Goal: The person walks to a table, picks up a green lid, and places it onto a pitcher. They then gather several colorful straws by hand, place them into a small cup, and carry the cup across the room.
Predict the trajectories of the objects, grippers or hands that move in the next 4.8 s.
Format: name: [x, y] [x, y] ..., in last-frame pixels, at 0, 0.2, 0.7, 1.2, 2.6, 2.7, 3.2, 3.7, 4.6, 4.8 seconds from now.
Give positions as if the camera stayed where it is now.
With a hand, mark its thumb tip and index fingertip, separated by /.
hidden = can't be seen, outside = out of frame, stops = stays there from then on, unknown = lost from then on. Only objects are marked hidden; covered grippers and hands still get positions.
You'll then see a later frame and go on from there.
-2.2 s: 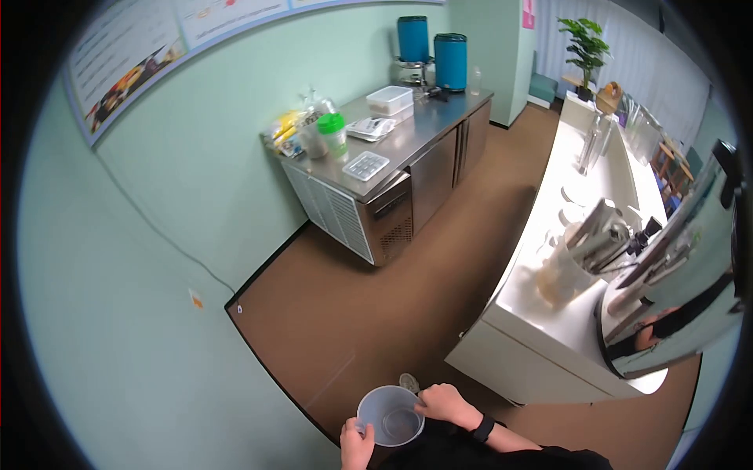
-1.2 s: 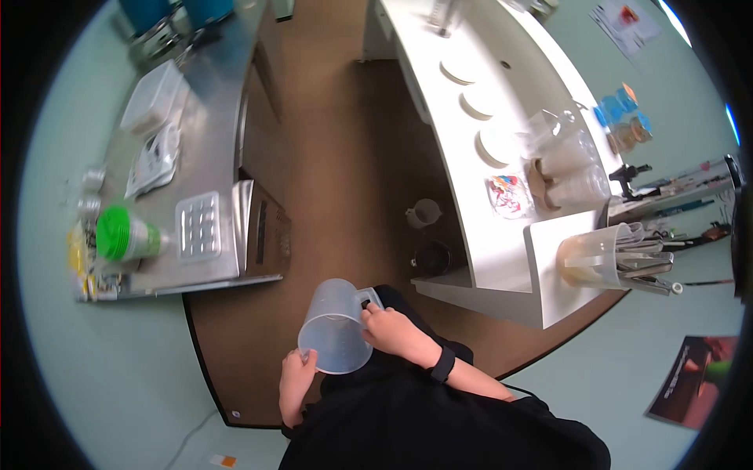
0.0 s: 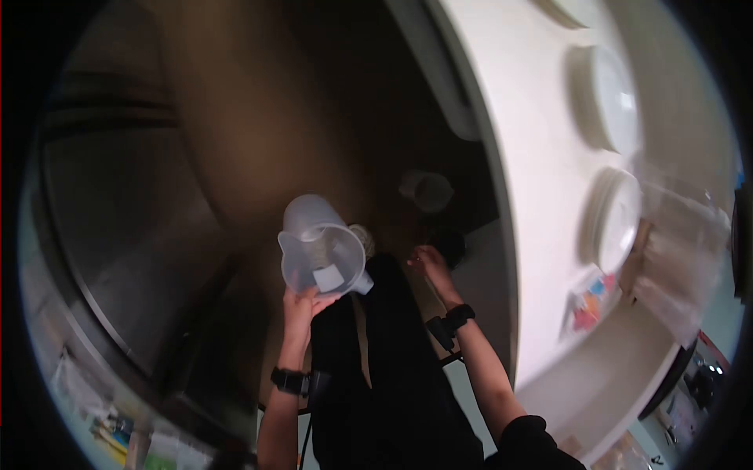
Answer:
clear bluish plastic pitcher: [320, 247] [315, 234] [338, 243] [414, 225] hidden hidden hidden hidden hidden hidden
frosted plastic pitcher: [427, 190] [427, 190] [427, 190] [510, 251] outside outside outside hidden hidden hidden
left hand: [315, 284]/[308, 268] [305, 265]/[301, 257] [315, 255]/[316, 243] [402, 243]/[395, 231] unknown
right hand: [419, 249]/[413, 249] [412, 218]/[401, 224] [440, 234]/[437, 232] [496, 303]/[484, 298] outside unknown

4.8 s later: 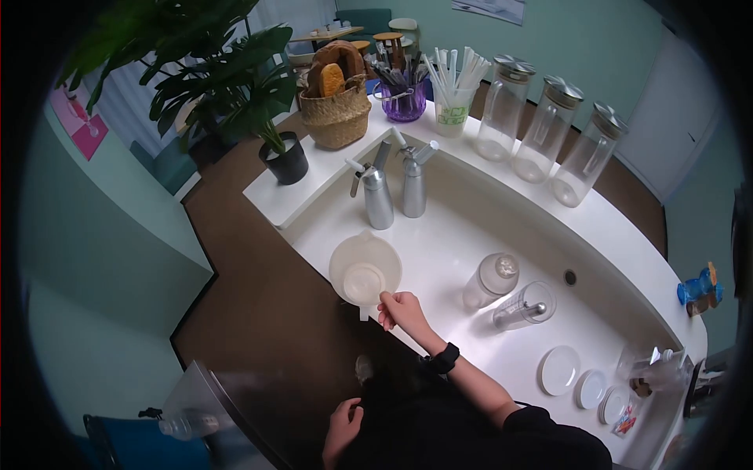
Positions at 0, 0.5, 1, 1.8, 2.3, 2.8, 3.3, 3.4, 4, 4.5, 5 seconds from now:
frosted plastic pitcher: [365, 271] [333, 225] [331, 226] [340, 227] [336, 222] [331, 223] [331, 223] [329, 223] [410, 235] [423, 253] [421, 250]
left hand: [361, 408]/[359, 400] [287, 333]/[290, 329] [278, 314]/[281, 310] [296, 333]/[297, 328] [294, 340]/[294, 335] [273, 320]/[275, 318] [193, 311]/[199, 312] [198, 314]/[203, 315] [254, 293]/[258, 293] [323, 282]/[328, 277] [354, 171]/[357, 155]
right hand: [382, 294]/[380, 311] [334, 242]/[328, 257] [339, 268]/[347, 279] [346, 244]/[348, 239] [333, 240]/[337, 237] [314, 284]/[316, 285] [258, 239]/[262, 239] [273, 232]/[278, 230] [388, 255]/[386, 255] [417, 274]/[417, 273] [416, 226]/[424, 213]

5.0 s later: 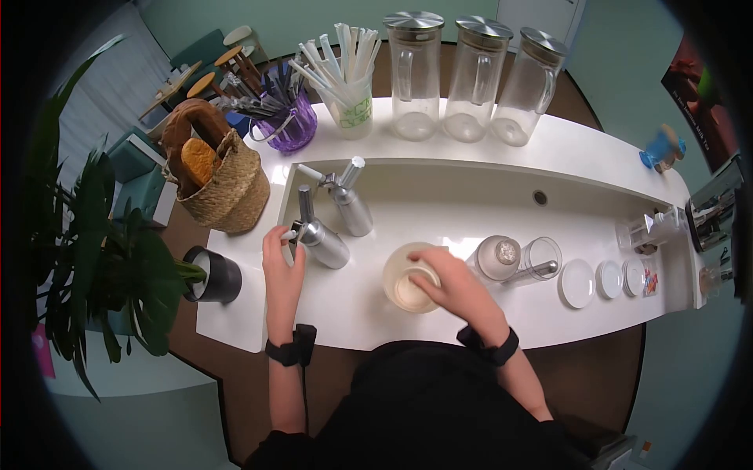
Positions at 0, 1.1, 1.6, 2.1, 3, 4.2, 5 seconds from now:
silver whipped cream dispenser: [321, 242] [315, 244] [313, 246] [317, 251] [307, 265] hidden hidden
silver whipped cream dispenser: [351, 208] [367, 204] [365, 206] [363, 208] [363, 208] hidden hidden
left hand: [298, 248]/[289, 228] [294, 238]/[291, 238] [291, 240]/[286, 241] [305, 245]/[298, 231] [330, 380]/[325, 375] outside [141, 324]/[143, 323]
right hand: [415, 279]/[413, 259] [379, 169]/[374, 162] [379, 171]/[373, 152] [389, 201]/[389, 171] [419, 371]/[416, 368] [220, 447]/[221, 441] [157, 292]/[155, 289]

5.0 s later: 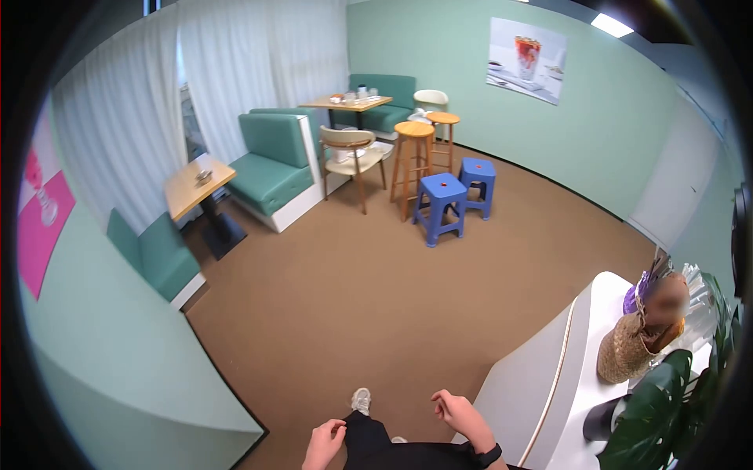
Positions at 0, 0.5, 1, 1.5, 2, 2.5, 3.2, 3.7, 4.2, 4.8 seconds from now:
left hand: [345, 427]/[344, 424] [325, 307]/[325, 308] [474, 234]/[475, 237] [473, 193]/[472, 194] [493, 154]/[493, 157] [523, 139]/[521, 141] [507, 122]/[505, 124] [500, 116]/[498, 117] [475, 105]/[475, 106] [441, 94]/[443, 97]
right hand: [441, 408]/[435, 400] [433, 312]/[427, 309] [504, 262]/[501, 259] [522, 195]/[518, 194] [534, 170]/[532, 169] [554, 155]/[552, 154] [535, 127]/[532, 127] [521, 113]/[519, 113] [487, 98]/[486, 97] [448, 93]/[448, 93]

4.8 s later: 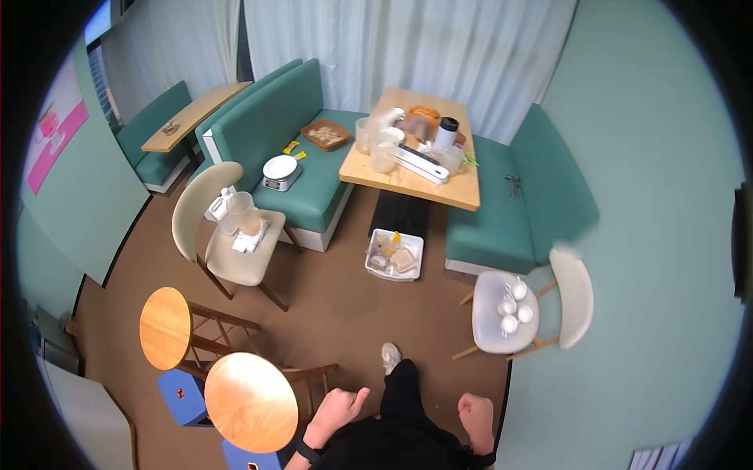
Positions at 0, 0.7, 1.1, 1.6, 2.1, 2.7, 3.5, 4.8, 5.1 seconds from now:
large translucent measuring pitcher: [244, 214] [244, 214] [244, 214] [244, 214] [243, 214] [283, 151] [363, 141] [371, 154] [408, 162]
left hand: [368, 392]/[352, 406] [284, 261]/[285, 251] [247, 219]/[251, 206] [239, 202]/[243, 206] [239, 218]/[241, 225] [263, 152]/[270, 155] [352, 127]/[357, 131] [357, 139]/[359, 145] [390, 147]/[396, 152]
right hand: [466, 405]/[464, 407] [386, 208]/[384, 208] [324, 173]/[322, 174] [314, 156]/[311, 157] [301, 142]/[298, 144] [304, 143]/[302, 144] [387, 161]/[385, 160] [435, 174]/[432, 172] [446, 189]/[444, 188]

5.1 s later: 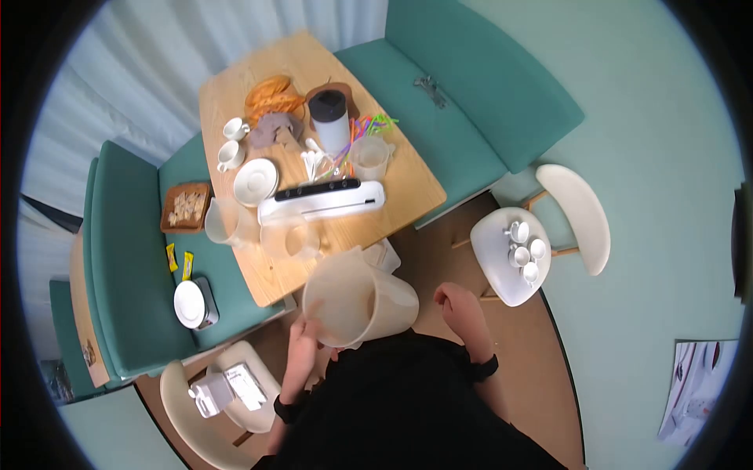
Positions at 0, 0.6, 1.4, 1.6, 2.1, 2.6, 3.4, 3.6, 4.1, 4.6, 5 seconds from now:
large translucent measuring pitcher: [358, 301] [380, 246] [354, 222] [354, 223] [349, 234] [243, 324] [234, 274] [227, 259] stops
bunch of colorful straws: [366, 130] [366, 130] [366, 130] [361, 141] [372, 148] [366, 148] [372, 148] [374, 140] [373, 124] [333, 183] [360, 177]
left hand: [318, 321]/[325, 300] [352, 267]/[347, 241] [324, 235]/[320, 235] [325, 237]/[325, 240] [315, 258]/[318, 263] [231, 369]/[228, 360] [229, 303]/[224, 305] [232, 300]/[217, 301] [293, 273]/[289, 266] [272, 198]/[289, 192] [324, 211]/[315, 204]
right hand: [446, 298]/[441, 299] [464, 273]/[456, 273] [380, 130]/[357, 125] [366, 142]/[349, 139] [371, 145]/[370, 145] [371, 148]/[367, 141] [380, 145]/[372, 140] [374, 138]/[373, 135] [379, 114]/[378, 110] [336, 182]/[334, 175] [355, 207]/[346, 208]

